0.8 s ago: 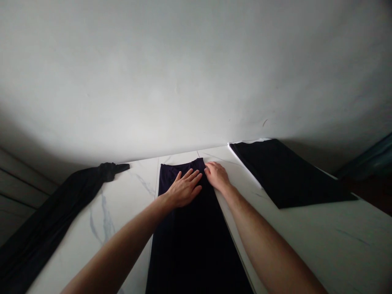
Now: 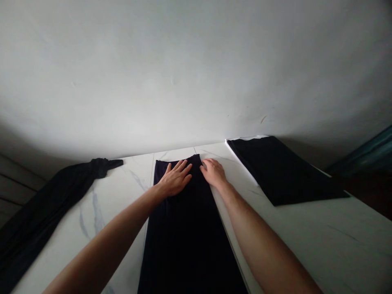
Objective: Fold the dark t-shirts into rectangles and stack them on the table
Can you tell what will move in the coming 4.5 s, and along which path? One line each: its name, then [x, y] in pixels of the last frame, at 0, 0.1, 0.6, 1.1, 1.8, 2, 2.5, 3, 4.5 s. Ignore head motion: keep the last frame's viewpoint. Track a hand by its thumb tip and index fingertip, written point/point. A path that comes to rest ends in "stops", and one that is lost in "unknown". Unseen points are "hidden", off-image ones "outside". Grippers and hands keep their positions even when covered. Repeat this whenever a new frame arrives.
dark navy t-shirt: [186, 225] [185, 227] [191, 244] [190, 243] [189, 245] [189, 253] [186, 259] [184, 266] outside
left hand: [190, 176]/[192, 165] [181, 189]/[184, 174] [182, 237]/[188, 212] [195, 214]/[197, 197] [201, 237]/[203, 215] [207, 255]/[209, 231] outside outside outside
right hand: [202, 166]/[201, 162] [202, 166]/[200, 161] [203, 165]/[202, 158] [207, 191]/[208, 180] [206, 197]/[208, 183] [206, 203]/[206, 185] [223, 275]/[211, 239] outside outside

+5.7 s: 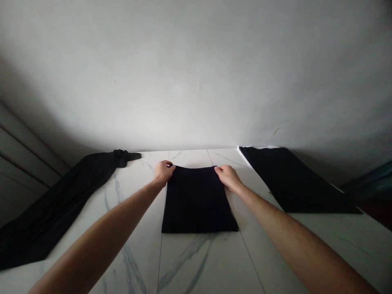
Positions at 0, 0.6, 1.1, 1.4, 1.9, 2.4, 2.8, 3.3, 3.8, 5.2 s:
left hand: [176, 167]/[175, 166] [185, 178]/[187, 166] [193, 208]/[193, 190] unknown
right hand: [214, 168]/[216, 175] [211, 172]/[210, 166] [202, 208]/[204, 189] [217, 193]/[220, 184] [219, 180]/[222, 183] [220, 177]/[223, 181] [216, 167]/[219, 170] [217, 166]/[219, 170] [217, 167]/[219, 171] [172, 180]/[171, 168]

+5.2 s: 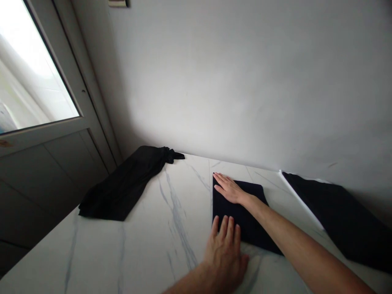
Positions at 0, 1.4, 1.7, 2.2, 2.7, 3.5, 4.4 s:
dark navy t-shirt: [244, 214] [240, 207] [245, 226] [241, 224] [252, 228] [353, 224] [342, 220]
left hand: [252, 258]/[240, 226] [225, 211]/[220, 211] [225, 232]/[224, 233] [233, 211]/[230, 213] [248, 208]/[255, 213] [347, 208]/[329, 199] [332, 198]/[312, 187]
right hand: [214, 185]/[211, 174] [269, 225]/[283, 237] [283, 248]/[290, 252] [263, 216]/[262, 218] [283, 222]/[277, 218] [391, 221]/[386, 221] [372, 213]/[373, 218]

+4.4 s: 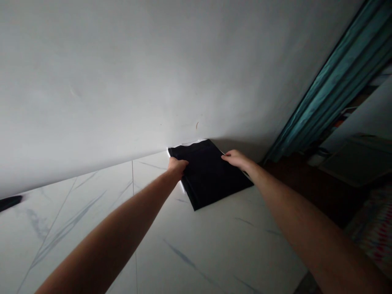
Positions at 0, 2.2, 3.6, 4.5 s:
black t-shirt: [9, 203] [9, 203] outside [34, 268]
right hand: [220, 157]/[222, 160] [107, 217]/[110, 200] outside [43, 141]/[97, 156]

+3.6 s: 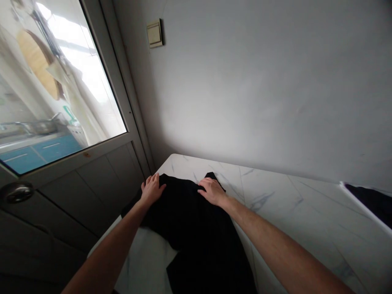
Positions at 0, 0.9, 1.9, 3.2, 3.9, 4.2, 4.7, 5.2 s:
black t-shirt: [196, 229] [308, 227] [288, 235] [309, 292] [284, 267] [292, 266] [287, 266] [269, 242]
left hand: [163, 184]/[160, 174] [237, 147]/[222, 157] [246, 193]/[245, 186] outside [299, 240]/[294, 219] [301, 242]/[292, 220] [302, 239]/[292, 220] [237, 168]/[236, 170]
right hand: [198, 191]/[196, 187] outside [337, 205]/[331, 200] outside [333, 213]/[330, 212] outside [361, 215]/[351, 207] [267, 185]/[260, 180]

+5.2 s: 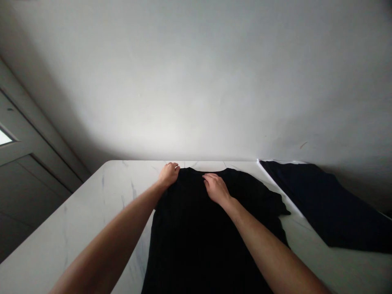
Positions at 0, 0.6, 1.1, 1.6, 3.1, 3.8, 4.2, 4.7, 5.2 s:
black t-shirt: [208, 237] [208, 230] [209, 232] [209, 233] [211, 228] [209, 233] [203, 230] [206, 233] [208, 238]
left hand: [178, 167]/[179, 169] [184, 165]/[182, 166] [173, 169]/[167, 174] [169, 169]/[165, 169] [141, 173]/[140, 165] [150, 177]/[151, 170] [152, 176]/[153, 169] [159, 182]/[155, 181] [151, 172]/[150, 172]
right hand: [205, 179]/[200, 175] [198, 184]/[200, 173] [198, 184]/[200, 174] [198, 184]/[200, 174] [202, 183]/[203, 176] [204, 177]/[202, 175] [179, 175]/[178, 170] [178, 178]/[178, 170] [177, 177]/[177, 170]

